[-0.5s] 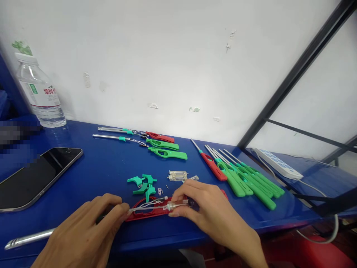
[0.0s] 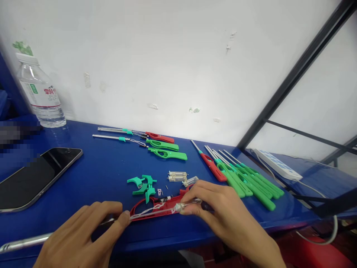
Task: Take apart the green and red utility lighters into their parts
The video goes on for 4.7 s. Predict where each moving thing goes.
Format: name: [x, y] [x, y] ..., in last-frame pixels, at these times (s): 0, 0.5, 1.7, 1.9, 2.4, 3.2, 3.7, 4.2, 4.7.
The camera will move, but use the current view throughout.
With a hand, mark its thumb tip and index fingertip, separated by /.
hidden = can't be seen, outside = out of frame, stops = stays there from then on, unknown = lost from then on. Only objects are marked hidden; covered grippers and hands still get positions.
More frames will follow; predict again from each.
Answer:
metal nozzle tube with green collar and wires: [37, 218] [23, 195] [94, 143] [104, 138] [97, 139] [109, 144] stops
clear fuel tank: [182, 206] [208, 182] [207, 179] [207, 179] [194, 178] [172, 194] [177, 183] [172, 181] [171, 188]
small dark-handled screwdriver: [206, 205] [236, 189] [238, 189] [236, 189] [219, 187] [199, 197] [200, 191] [193, 187] hidden
right hand: [182, 208]/[182, 211] [212, 180]/[208, 184] [212, 180]/[207, 183] [210, 179]/[205, 183] [197, 177]/[193, 186] [174, 184]/[183, 212] [179, 177]/[184, 203] [173, 178]/[170, 187] [184, 182]/[183, 182]

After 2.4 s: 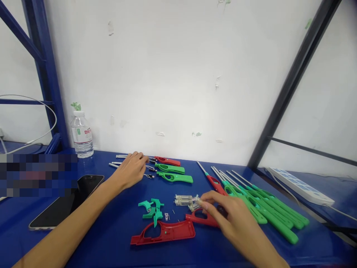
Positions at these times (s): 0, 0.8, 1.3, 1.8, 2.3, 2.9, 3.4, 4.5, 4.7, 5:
red lighter shell, front half: [208, 220] [208, 220] [208, 220] [208, 220] [208, 220] [208, 214] [173, 228] [180, 229] [182, 202] [171, 183]
red lighter shell, back half: [167, 232] [167, 232] [167, 232] [167, 232] [167, 232] [167, 232] [168, 238] [177, 237] [182, 208] [170, 187]
metal nozzle tube with green collar and wires: [118, 166] [127, 170] stops
clear fuel tank: [198, 201] [177, 216] [181, 206] [178, 204] [177, 212] stops
small dark-handled screwdriver: [221, 211] [201, 219] [202, 214] [197, 211] hidden hidden hidden hidden hidden hidden
left hand: [147, 164]/[148, 166] [171, 202]/[171, 216] [176, 200]/[169, 218] [160, 186]/[151, 202] [145, 190]/[142, 199] [141, 191]/[136, 201] [131, 245]/[140, 239] [147, 234]/[147, 239] [151, 204]/[149, 192] [144, 198]/[145, 193]
right hand: [200, 200]/[197, 209] [178, 206]/[188, 235] [182, 199]/[189, 226] [178, 201]/[177, 210] [191, 206]/[189, 206] [207, 222]/[206, 212] [176, 247]/[173, 227] [181, 254]/[184, 234] [186, 215]/[187, 204] [175, 190]/[177, 180]

